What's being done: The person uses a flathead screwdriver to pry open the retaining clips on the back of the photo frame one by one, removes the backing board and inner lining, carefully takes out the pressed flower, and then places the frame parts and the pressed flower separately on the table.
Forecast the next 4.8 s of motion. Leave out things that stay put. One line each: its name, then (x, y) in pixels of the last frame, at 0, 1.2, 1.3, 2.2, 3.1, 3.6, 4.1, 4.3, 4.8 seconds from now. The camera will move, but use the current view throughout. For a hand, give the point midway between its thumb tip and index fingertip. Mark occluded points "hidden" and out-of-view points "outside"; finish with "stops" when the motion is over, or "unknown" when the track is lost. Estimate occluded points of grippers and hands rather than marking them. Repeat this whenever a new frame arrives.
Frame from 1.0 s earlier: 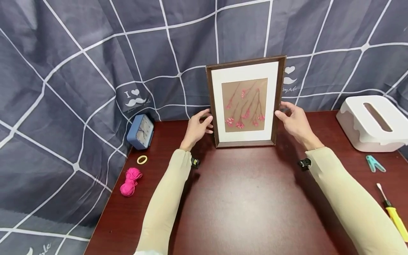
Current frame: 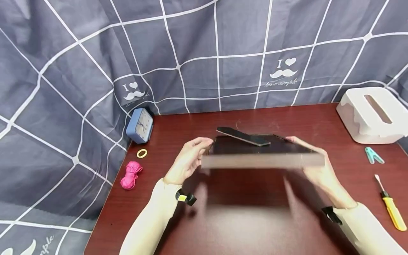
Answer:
brown wooden photo frame: (258, 151) (251, 168) stops
yellow-handled flathead screwdriver: (388, 201) (388, 201) (388, 201) (388, 201) (388, 201) (381, 195) (374, 190) (352, 180) (288, 168)
left hand: (214, 141) (218, 168) (218, 169) stops
right hand: (290, 147) (286, 169) stops

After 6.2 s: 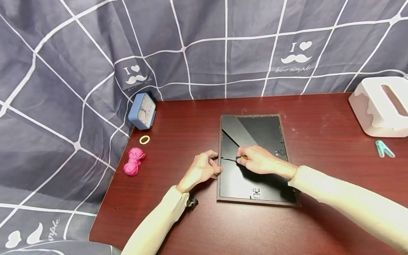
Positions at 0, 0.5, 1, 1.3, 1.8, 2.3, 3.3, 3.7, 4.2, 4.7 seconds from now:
brown wooden photo frame: (256, 158) (255, 158) (255, 158) (255, 157) (255, 158) (256, 157) (264, 159) stops
yellow-handled flathead screwdriver: (245, 158) (244, 158) (243, 158) (242, 158) (245, 161) (249, 162) (244, 162) (239, 158) (237, 156) (236, 155)
left hand: (223, 163) (222, 163) (223, 162) (223, 162) (221, 159) (224, 144) (226, 158) (214, 139) stops

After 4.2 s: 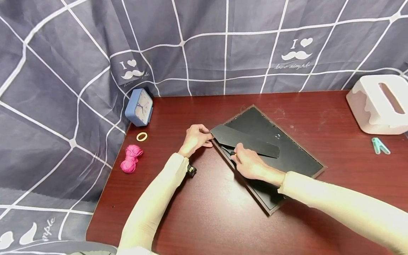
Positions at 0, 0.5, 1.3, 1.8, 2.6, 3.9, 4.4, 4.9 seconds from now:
brown wooden photo frame: (265, 155) (265, 155) (264, 156) (264, 156) (269, 160) (275, 170) stops
yellow-handled flathead screwdriver: (237, 154) (235, 153) (236, 152) (234, 153) (254, 150) (246, 156) stops
left hand: (214, 136) (214, 136) (214, 136) (213, 136) (213, 147) (225, 158) (225, 162) (226, 163)
right hand: (235, 157) (234, 156) (235, 154) (234, 155) (251, 150) (245, 159) stops

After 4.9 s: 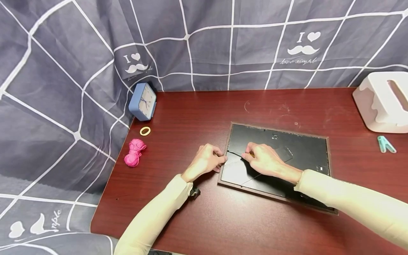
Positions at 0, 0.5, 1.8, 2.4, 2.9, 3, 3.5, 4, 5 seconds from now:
brown wooden photo frame: (278, 165) (278, 165) (278, 165) (272, 161) (265, 156) (264, 154) (266, 146) stops
yellow-handled flathead screwdriver: (247, 155) (247, 154) (269, 152) (269, 149) (265, 152) (263, 154) (253, 165) (250, 163) (250, 163)
left hand: (229, 159) (229, 159) (251, 127) (233, 135) (225, 151) (225, 154) (231, 161) (234, 161) (235, 162)
right hand: (246, 156) (246, 156) (264, 153) (265, 151) (261, 154) (258, 156) (250, 165) stops

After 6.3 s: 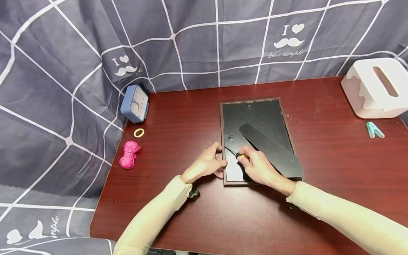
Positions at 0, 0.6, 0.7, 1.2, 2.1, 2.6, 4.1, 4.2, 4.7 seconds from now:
brown wooden photo frame: (258, 140) (258, 140) (258, 140) (257, 140) (257, 140) (257, 140) (265, 154) (266, 156) (271, 151)
yellow-handled flathead screwdriver: (242, 157) (242, 157) (242, 157) (241, 157) (250, 149) (254, 137) (255, 137) (253, 140) (243, 151)
left hand: (227, 159) (228, 158) (228, 158) (228, 159) (224, 146) (227, 148) (217, 134) (217, 141) (219, 157)
right hand: (241, 158) (240, 158) (240, 158) (239, 159) (248, 148) (252, 136) (251, 136) (249, 139) (240, 152)

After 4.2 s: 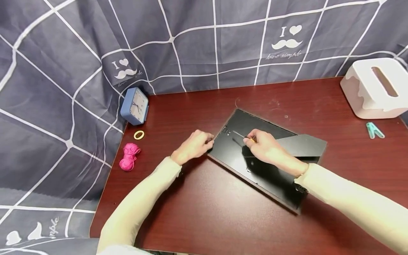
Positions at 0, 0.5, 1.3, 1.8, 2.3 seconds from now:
brown wooden photo frame: (265, 157) (269, 152) (271, 148) stops
yellow-handled flathead screwdriver: (251, 141) (241, 152) (237, 155) stops
left hand: (216, 142) (218, 159) (223, 158) stops
right hand: (248, 140) (239, 153) (236, 156) stops

